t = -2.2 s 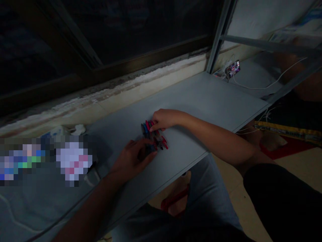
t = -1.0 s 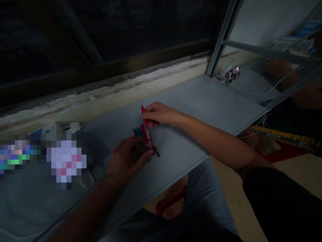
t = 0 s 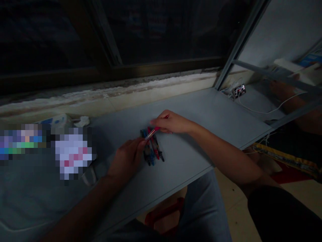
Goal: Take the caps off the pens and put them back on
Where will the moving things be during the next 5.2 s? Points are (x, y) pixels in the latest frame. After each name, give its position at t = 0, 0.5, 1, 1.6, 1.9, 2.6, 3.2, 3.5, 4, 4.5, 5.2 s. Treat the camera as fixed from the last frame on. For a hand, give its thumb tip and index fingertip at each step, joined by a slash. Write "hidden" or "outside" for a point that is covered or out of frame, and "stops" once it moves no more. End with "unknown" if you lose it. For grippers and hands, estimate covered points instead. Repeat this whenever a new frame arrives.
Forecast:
red capped pen: (154, 130) (153, 127) (153, 127) (152, 121) (152, 121) (152, 126) (154, 129) (153, 128) (151, 129) (156, 139) (157, 137)
left hand: (145, 142)/(148, 143) (144, 139)/(146, 143) (145, 138)/(146, 142) (145, 139)/(145, 142) (145, 139)/(146, 142) (145, 139)/(145, 141) (145, 139)/(146, 141) (145, 140)/(147, 140) (146, 143)/(147, 137) (161, 162)/(164, 158) (158, 160)/(166, 157)
right hand: (146, 123)/(165, 129) (152, 123)/(159, 126) (155, 123)/(159, 120) (159, 105)/(160, 102) (157, 111)/(158, 108) (154, 116)/(161, 121) (154, 123)/(162, 124) (151, 118)/(164, 126) (149, 117)/(163, 124) (145, 127)/(155, 131) (145, 126)/(156, 130)

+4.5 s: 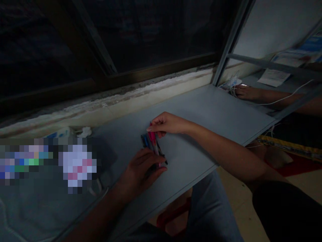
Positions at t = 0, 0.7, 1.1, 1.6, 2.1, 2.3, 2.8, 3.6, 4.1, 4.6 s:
red capped pen: (155, 145) (162, 141) (161, 143) (159, 144) (159, 143) (160, 145) (160, 146) (178, 141) (181, 146) (181, 146)
black capped pen: (161, 152) (161, 152) (161, 152) (161, 152) (161, 152) (161, 152) (161, 152) (161, 152) (161, 152) (162, 141)
left hand: (163, 166)/(165, 162) (160, 165)/(167, 161) (160, 164)/(166, 159) (160, 163)/(167, 159) (160, 161)/(166, 157) (161, 162)/(166, 159) (162, 164)/(167, 159) (156, 153)/(157, 148) (158, 154)/(155, 147) (156, 154)/(154, 153)
right hand: (144, 133)/(155, 135) (144, 132)/(156, 134) (146, 129)/(157, 133) (148, 128)/(158, 132) (149, 128)/(159, 132) (150, 129)/(159, 134) (149, 132)/(159, 136) (165, 128)/(173, 129) (157, 143)/(156, 144) (155, 136)/(151, 127)

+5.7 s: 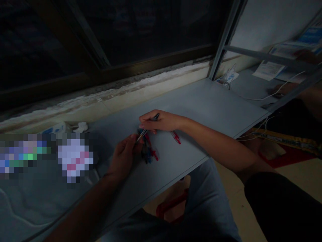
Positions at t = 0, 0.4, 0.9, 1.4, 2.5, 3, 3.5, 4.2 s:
black capped pen: (147, 128) (144, 128) (137, 127) (137, 124) (141, 121) (144, 120) (143, 126) (142, 125)
left hand: (137, 134)/(141, 146) (131, 135)/(137, 140) (129, 133)/(136, 138) (136, 136)/(141, 139) (143, 139)/(144, 140) (143, 139)/(144, 141) (142, 137)/(144, 137) (139, 136)/(142, 135)
right hand: (137, 130)/(151, 130) (142, 121)/(154, 124) (146, 123)/(148, 119) (148, 118)/(146, 115) (148, 104)/(149, 101) (148, 105)/(148, 102) (144, 114)/(155, 116) (144, 114)/(150, 116)

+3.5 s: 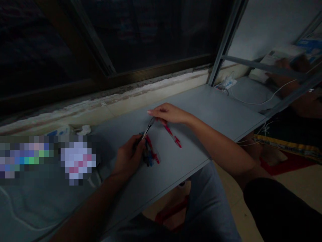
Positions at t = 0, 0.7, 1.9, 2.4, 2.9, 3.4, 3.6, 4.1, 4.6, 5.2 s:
black capped pen: (148, 128) (146, 127) (154, 135) (155, 140) (155, 141) (155, 140) (155, 141) (155, 140) (155, 139) (154, 141)
left hand: (145, 140)/(146, 140) (142, 138)/(144, 137) (157, 157)/(162, 157) (160, 161)/(161, 150) (160, 163)/(161, 153) (160, 161)/(162, 152) (161, 162)/(162, 152) (160, 160)/(162, 152) (159, 159)/(161, 150) (160, 160)/(163, 152)
right hand: (147, 117)/(157, 120) (146, 118)/(153, 120) (144, 122)/(158, 123) (145, 130)/(158, 132) (145, 130)/(157, 134) (146, 131)/(157, 134) stops

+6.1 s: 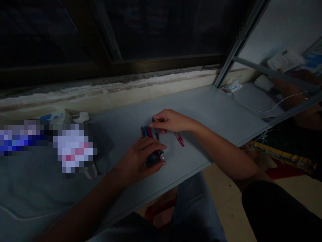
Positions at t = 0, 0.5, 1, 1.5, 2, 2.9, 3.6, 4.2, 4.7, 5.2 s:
black capped pen: (158, 139) (173, 134) (175, 135) stops
red capped pen: (151, 136) (151, 136) (151, 136) (151, 133) (155, 119) (157, 127) (151, 126) (149, 121) (151, 118) (156, 113)
left hand: (163, 160)/(165, 147) (162, 159)/(159, 148) (164, 156)/(159, 148) (154, 147)/(156, 148) (145, 141)/(147, 133) (141, 132)/(144, 147) (137, 127)/(139, 143) (134, 125)/(138, 138) (136, 126)/(141, 137) (145, 131)/(147, 136)
right hand: (150, 125)/(161, 128) (159, 121)/(169, 123) (149, 125)/(163, 130) (145, 131)/(157, 136) (148, 109)/(158, 118) (146, 124)/(166, 131) (146, 121)/(162, 125) (152, 116)/(157, 116) (154, 113)/(155, 108) (160, 94)/(161, 91)

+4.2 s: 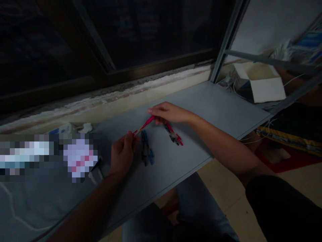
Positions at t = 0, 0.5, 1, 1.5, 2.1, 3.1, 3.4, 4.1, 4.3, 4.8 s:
red capped pen: (144, 126) (145, 123) (148, 118) (148, 124) (149, 126) (147, 125) (147, 128) (149, 127) (150, 131) (155, 134)
left hand: (132, 130)/(138, 143) (134, 131)/(140, 141) (144, 135)/(146, 139) (143, 136)/(146, 139) (142, 135)/(144, 138) (143, 136)/(147, 140) (147, 138)/(149, 144) (147, 140)/(147, 139) (152, 145)/(152, 134) (160, 154)/(162, 150)
right hand: (148, 120)/(153, 119) (149, 117)/(150, 112) (152, 98)/(154, 95) (147, 113)/(159, 115) (149, 119)/(157, 120) (149, 113)/(156, 119) (146, 115)/(147, 120) (145, 114)/(155, 121) (146, 116)/(157, 124) (147, 120)/(158, 126)

